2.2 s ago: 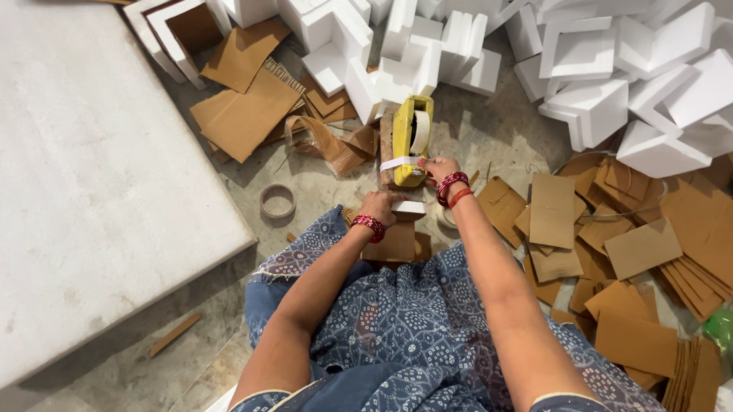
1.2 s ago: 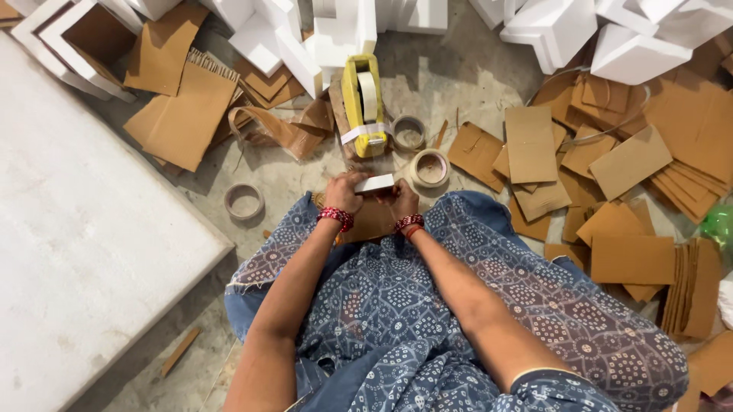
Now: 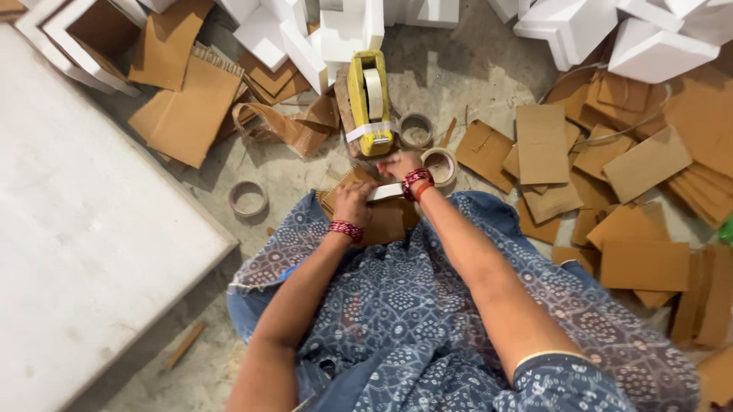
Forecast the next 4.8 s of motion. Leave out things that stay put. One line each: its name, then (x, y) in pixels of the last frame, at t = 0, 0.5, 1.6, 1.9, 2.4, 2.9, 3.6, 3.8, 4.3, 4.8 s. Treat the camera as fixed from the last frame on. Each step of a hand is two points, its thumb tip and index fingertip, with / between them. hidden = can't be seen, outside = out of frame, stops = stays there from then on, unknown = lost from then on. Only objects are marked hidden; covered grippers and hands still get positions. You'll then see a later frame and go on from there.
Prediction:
white foam corner piece lined with cardboard: (385, 208) (382, 205) (387, 196) (393, 199) (393, 196) (395, 195) (391, 205) (392, 203) (391, 202) (383, 203)
left hand: (366, 204)/(375, 186) (365, 197)/(376, 183) (373, 191)/(371, 171) (379, 194)/(374, 178) (372, 194)/(378, 174) (384, 195)/(376, 180) (383, 195)/(377, 184) (378, 190)/(377, 179) (362, 192)/(370, 170) (372, 193)/(375, 180)
right hand: (379, 166)/(376, 167) (393, 176)/(392, 169) (369, 118)/(375, 122) (388, 207)/(386, 207) (379, 203)/(377, 200) (383, 206)/(383, 205) (377, 150)/(376, 153) (380, 156)/(383, 160) (384, 169)/(388, 168) (384, 203)/(381, 176)

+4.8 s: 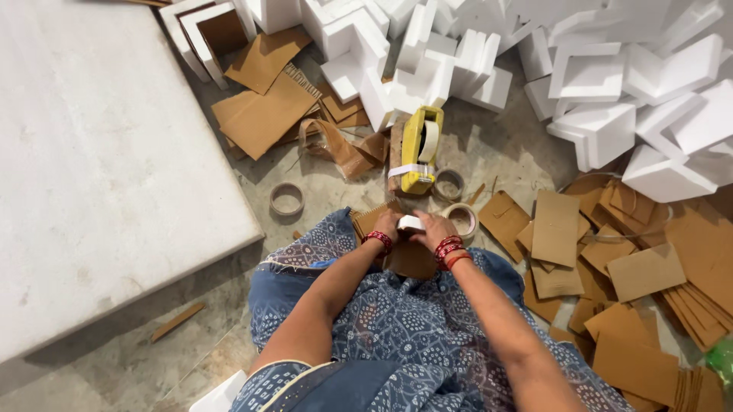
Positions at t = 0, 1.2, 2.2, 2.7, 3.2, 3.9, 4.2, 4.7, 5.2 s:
white foam corner piece lined with cardboard: (411, 238) (426, 238) (431, 236) (430, 244) (430, 248) (428, 265) (431, 262) (429, 224) (436, 237)
left hand: (402, 227)/(408, 217) (416, 227)/(424, 209) (424, 230)/(422, 212) (413, 231)/(416, 218) (417, 236)/(421, 225) (420, 269)/(427, 263) (412, 255)/(416, 241) (408, 227)/(400, 217) (401, 215)/(404, 222)
right hand: (413, 238)/(417, 213) (433, 175)/(435, 179) (409, 241)/(418, 234) (439, 191)/(440, 192) (420, 219)/(429, 219) (435, 242)/(451, 231) (460, 237)/(473, 224) (433, 251)/(429, 237) (465, 245)/(479, 221)

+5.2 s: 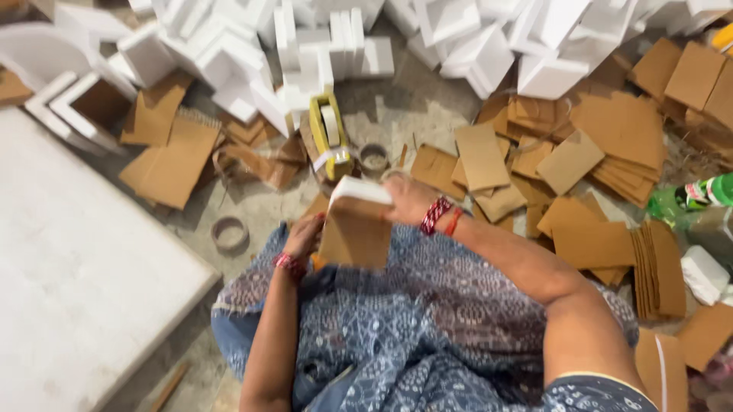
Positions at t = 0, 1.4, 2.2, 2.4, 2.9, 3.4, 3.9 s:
white foam corner piece: (484, 61) (512, 71) (427, 103) (427, 101) (455, 110) (351, 243) (355, 242)
brown cardboard sheet with corrugated edge: (312, 215) (312, 215) (343, 217) (339, 212) (332, 211) (312, 214) (317, 213)
left hand: (321, 213)/(329, 218) (315, 234)/(304, 222) (319, 227)/(309, 211) (308, 219)/(302, 214) (297, 219)/(293, 212) (273, 211)/(278, 202) (290, 217)/(291, 213)
right hand: (380, 217)/(384, 189) (499, 89)/(506, 99) (424, 117)/(439, 97) (421, 110)/(439, 96) (471, 129)/(478, 111) (353, 213)/(347, 211) (359, 211)/(352, 210)

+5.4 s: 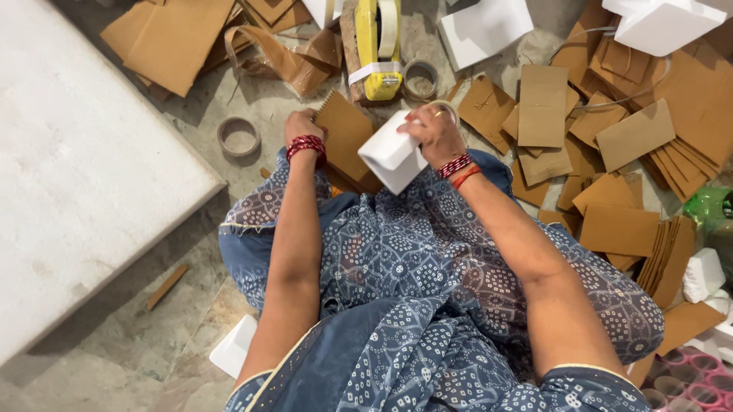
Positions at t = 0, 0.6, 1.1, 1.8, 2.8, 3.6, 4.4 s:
white foam corner piece: (395, 152) (374, 170) (368, 172) (363, 171) (378, 163) (348, 166) (374, 131)
tan creased cardboard rectangle: (542, 106) (542, 106) (542, 106) (542, 106) (555, 91) (387, 160) (362, 164)
brown cardboard sheet with corrugated edge: (347, 137) (346, 129) (350, 134) (351, 127) (368, 125) hidden hidden
left hand: (322, 130)/(318, 117) (322, 124)/(325, 112) (359, 146)/(360, 143) (340, 151)/(356, 134) (353, 150)/(368, 131) (358, 128)/(355, 120) (374, 140)/(365, 121)
right hand: (418, 131)/(402, 132) (390, 151)/(377, 147) (378, 136)/(366, 113) (357, 153)/(355, 122) (526, 84)/(545, 84) (402, 150)/(400, 142) (379, 142)/(386, 134)

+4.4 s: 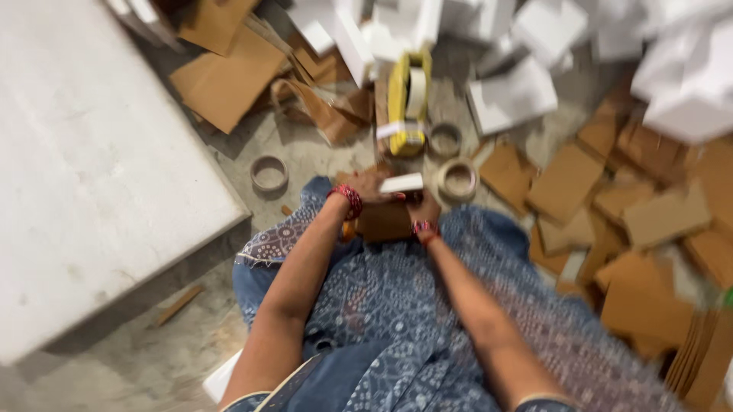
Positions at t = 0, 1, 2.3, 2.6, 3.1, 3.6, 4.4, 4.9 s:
tan creased cardboard rectangle: (387, 217) (394, 212) (399, 206) (394, 209) (396, 212) (398, 213) (398, 220) (399, 213)
left hand: (399, 196)/(392, 177) (377, 181)/(379, 178) (386, 183)/(393, 168) (389, 185)/(396, 168) (389, 189)/(396, 171) (390, 194)/(395, 176) (391, 201)/(393, 185) (383, 189)/(391, 175)
right hand: (406, 195)/(413, 188) (409, 179)/(395, 168) (420, 163)/(422, 167) (412, 203)/(413, 201) (415, 186)/(421, 183) (407, 141)/(406, 146) (416, 172)/(421, 172) (413, 185)/(413, 168)

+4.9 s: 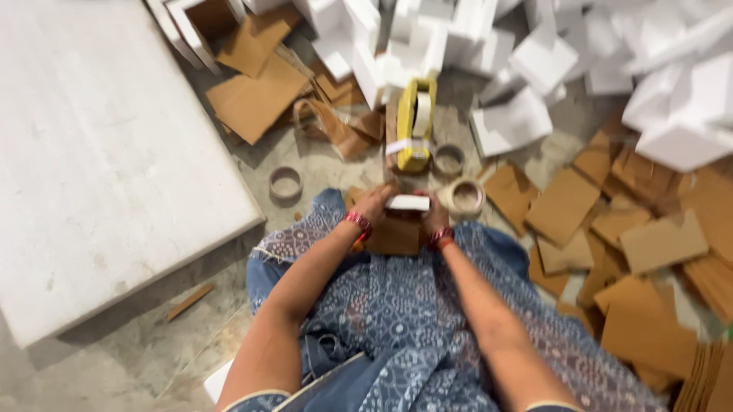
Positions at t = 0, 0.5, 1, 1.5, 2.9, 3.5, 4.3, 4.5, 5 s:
white foam corner piece: (408, 204) (418, 203) (417, 202) (426, 200) (409, 205) (409, 205) (406, 203) (413, 195) (400, 179)
tan creased cardboard rectangle: (396, 232) (398, 232) (401, 232) (404, 229) (408, 234) (410, 235) (408, 234) (408, 225) (409, 217)
left hand: (384, 207)/(393, 195) (399, 209)/(402, 193) (406, 208)/(408, 191) (405, 206)/(412, 188) (390, 201)/(400, 197) (390, 201)/(395, 191) (397, 201)/(406, 191) (403, 203)/(398, 184) (389, 196)/(391, 174)
right hand: (412, 208)/(415, 192) (429, 153)/(428, 152) (422, 180)/(422, 177) (407, 224)/(409, 226) (412, 164)/(410, 169) (413, 190)/(419, 193) (414, 211)/(412, 193) (420, 209)/(424, 190) (419, 217)/(425, 229)

